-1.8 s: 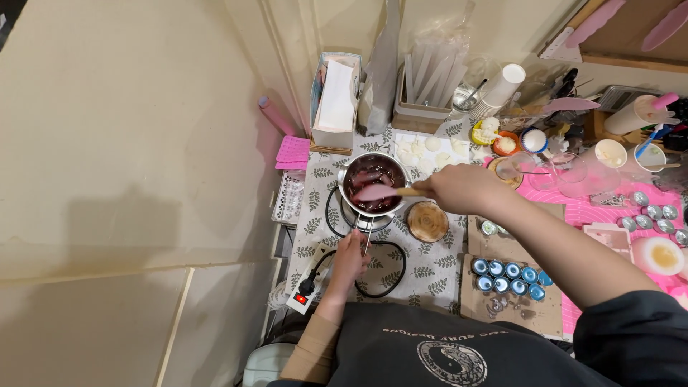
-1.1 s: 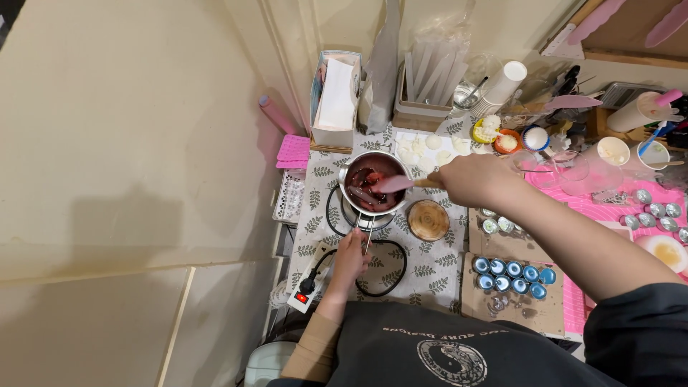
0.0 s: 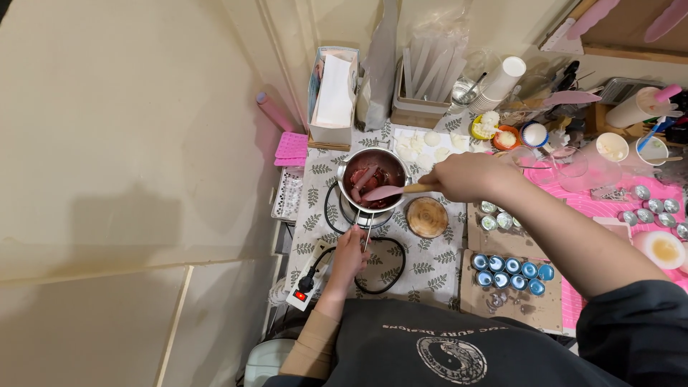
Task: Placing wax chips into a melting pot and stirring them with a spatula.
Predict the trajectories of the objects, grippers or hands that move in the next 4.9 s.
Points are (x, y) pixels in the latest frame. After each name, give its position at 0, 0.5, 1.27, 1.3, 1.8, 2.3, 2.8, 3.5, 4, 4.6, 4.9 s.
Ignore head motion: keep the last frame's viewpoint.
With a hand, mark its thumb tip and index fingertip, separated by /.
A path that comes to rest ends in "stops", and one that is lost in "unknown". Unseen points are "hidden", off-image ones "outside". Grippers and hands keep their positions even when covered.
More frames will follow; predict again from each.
pink spatula with wooden handle: (402, 190) (403, 171) (403, 170) (404, 170) (400, 184) (411, 179) (415, 191) (393, 178) (405, 190) (405, 177) (407, 179)
right hand: (436, 188)/(419, 184) (442, 176)/(421, 171) (439, 176)/(419, 170) (441, 175)/(420, 169) (432, 187)/(417, 182) (448, 182)/(431, 180) (456, 187)/(438, 185) (427, 185)/(412, 179) (441, 192)/(419, 189) (442, 182)/(437, 183) (445, 174)/(448, 185)

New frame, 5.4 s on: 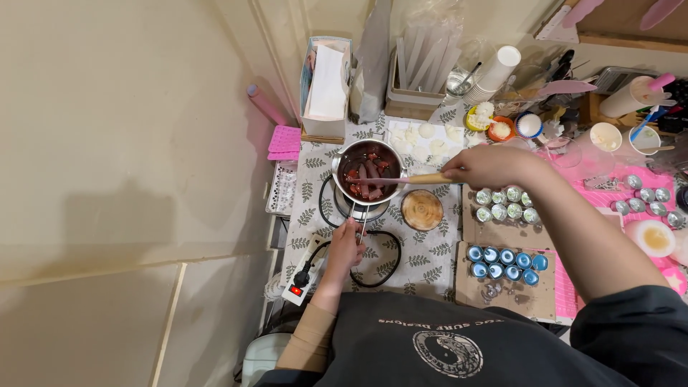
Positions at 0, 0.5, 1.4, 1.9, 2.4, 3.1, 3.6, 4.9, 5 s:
pink spatula with wooden handle: (402, 180) (406, 169) (397, 184) (394, 179) (396, 177) (399, 193) (400, 197) (412, 196) (413, 197)
left hand: (350, 218)/(364, 234) (350, 218)/(364, 235) (350, 218)/(364, 234) (350, 218)/(364, 235) (351, 218)/(365, 235) (351, 218)/(365, 234) (350, 219)/(366, 231) (368, 228)/(342, 217) (371, 224)/(333, 213)
right hand: (448, 176)/(444, 181) (444, 171)/(441, 172) (434, 192)/(431, 190) (433, 185)/(428, 185) (433, 187)/(430, 185) (440, 231)/(421, 204) (429, 233)/(418, 206) (449, 225)/(433, 202) (450, 226)/(433, 203)

